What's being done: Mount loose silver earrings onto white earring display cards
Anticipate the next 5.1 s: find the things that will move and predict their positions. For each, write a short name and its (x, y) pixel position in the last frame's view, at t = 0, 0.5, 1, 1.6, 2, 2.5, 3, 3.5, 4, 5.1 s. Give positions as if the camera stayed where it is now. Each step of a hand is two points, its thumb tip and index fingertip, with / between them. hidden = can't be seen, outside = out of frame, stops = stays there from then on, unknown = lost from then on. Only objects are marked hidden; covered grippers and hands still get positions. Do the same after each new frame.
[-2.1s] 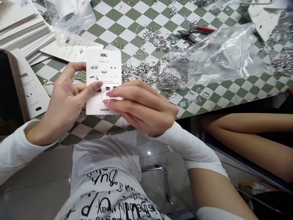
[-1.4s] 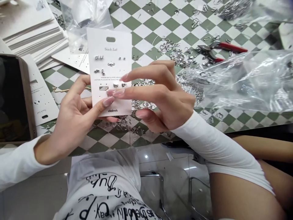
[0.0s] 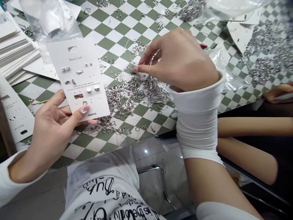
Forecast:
white earring display card: (80, 81) (80, 82) (80, 82) (86, 88) (88, 88) (88, 88) (88, 85) (87, 89) (87, 91) (92, 85)
silver oval hoop earring: (85, 105) (85, 105) (85, 104) (88, 107) (89, 107) (89, 108) (89, 109) (89, 109) (89, 111) (92, 112)
thin white wire tie: hidden (130, 65) (120, 72) (113, 66) hidden hidden hidden hidden hidden (95, 112)
left hand: (92, 107)/(83, 80) (93, 107)/(84, 82) (94, 105)/(80, 77) (95, 107)/(89, 88) (97, 109)/(92, 91) (97, 110)/(93, 91) (97, 111)/(96, 98) (96, 111)/(97, 102) (105, 115)/(94, 99) (103, 114)/(101, 104)
right hand: (134, 74)/(140, 68) (134, 65)/(136, 70) (125, 75)/(126, 80) (123, 67)/(122, 68) (99, 96)/(96, 103) (95, 102)/(100, 110) (93, 109)/(100, 117) (89, 110)/(97, 120) (97, 103)/(96, 109) (96, 123)/(100, 122)

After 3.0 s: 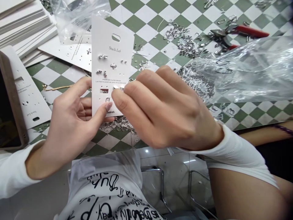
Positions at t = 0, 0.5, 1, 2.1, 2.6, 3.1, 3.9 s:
white earring display card: (112, 69) (110, 74) (108, 78) (117, 70) (121, 78) (116, 77) hidden
silver oval hoop earring: (108, 100) (108, 100) (108, 103) (112, 104) (114, 109) (112, 106) hidden
thin white wire tie: hidden hidden hidden (116, 105) (120, 109) (117, 107) hidden
left hand: (117, 104)/(118, 87) (115, 104)/(118, 93) (127, 109)/(115, 89) (126, 109)/(122, 95) (132, 114)/(126, 100) (128, 111)/(124, 97) unknown
right hand: (116, 100)/(118, 112) (108, 102)/(115, 115) (118, 95)/(114, 102) (115, 118)/(121, 118) (121, 113)/(124, 118) (118, 116)/(124, 118) (108, 103)/(112, 96)

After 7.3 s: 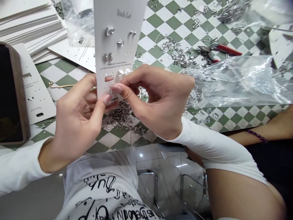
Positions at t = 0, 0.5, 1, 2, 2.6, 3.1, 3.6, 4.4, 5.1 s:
white earring display card: (118, 46) (115, 53) (117, 56) (122, 27) (132, 32) hidden (239, 212) hidden (125, 159)
left hand: (119, 95)/(117, 80) (121, 94)/(119, 82) (120, 97)/(121, 85) (128, 99)/(122, 75) (129, 105)/(125, 75) unknown
right hand: (113, 86)/(118, 94) (111, 92)/(118, 88) (112, 89)/(122, 85) (142, 71)/(145, 60) (132, 89)/(119, 92) (141, 109)/(146, 124) unknown

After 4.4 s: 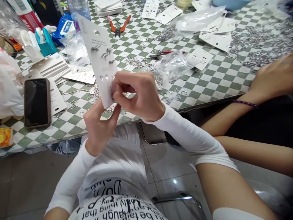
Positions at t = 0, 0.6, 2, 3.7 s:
white earring display card: (100, 60) (96, 108) (90, 106) (97, 106)
left hand: (122, 109)/(120, 105) (96, 99)/(98, 95) unknown
right hand: (117, 88)/(126, 96) (117, 95)/(121, 102) (110, 89)/(113, 97) (116, 91)/(119, 97)

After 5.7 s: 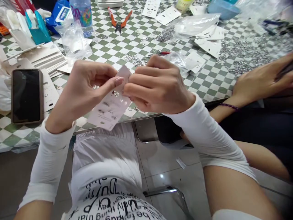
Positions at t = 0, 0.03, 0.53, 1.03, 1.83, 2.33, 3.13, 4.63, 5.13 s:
white earring display card: (111, 101) (117, 97) (126, 70) (145, 43) (123, 62) (98, 63) (99, 44) (83, 61) (73, 62)
right hand: (123, 87)/(124, 93) (123, 85)/(125, 91) (121, 76)/(128, 88) (172, 42)/(179, 31) (115, 86)/(122, 94) (124, 78)/(131, 88) (126, 82)/(131, 90) (106, 100)/(98, 101) (128, 86)/(133, 90)

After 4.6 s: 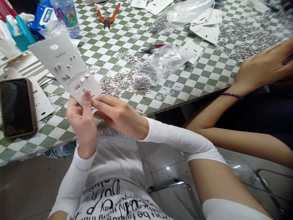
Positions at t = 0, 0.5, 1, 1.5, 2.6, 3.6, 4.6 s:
white earring display card: (66, 68) (56, 70) (60, 78) (66, 80) (70, 82) (74, 81) (80, 81)
silver oval hoop earring: (86, 92) (81, 94) (77, 96) (78, 97) (80, 99) (83, 99) (86, 100)
silver oval hoop earring: hidden hidden hidden (122, 78) (115, 79) (89, 99) (88, 100)
left hand: (88, 90)/(90, 94) (78, 92)/(75, 95) (87, 94)/(79, 102) (88, 96)/(82, 101) (88, 99)/(85, 95) (92, 99)/(85, 91) (97, 98)/(89, 92)
right hand: (97, 106)/(89, 107) (120, 87)/(126, 91) (116, 82)/(121, 80) (116, 81)/(121, 79) (114, 82)/(114, 81) (103, 107)/(87, 104) (110, 102)/(92, 94)

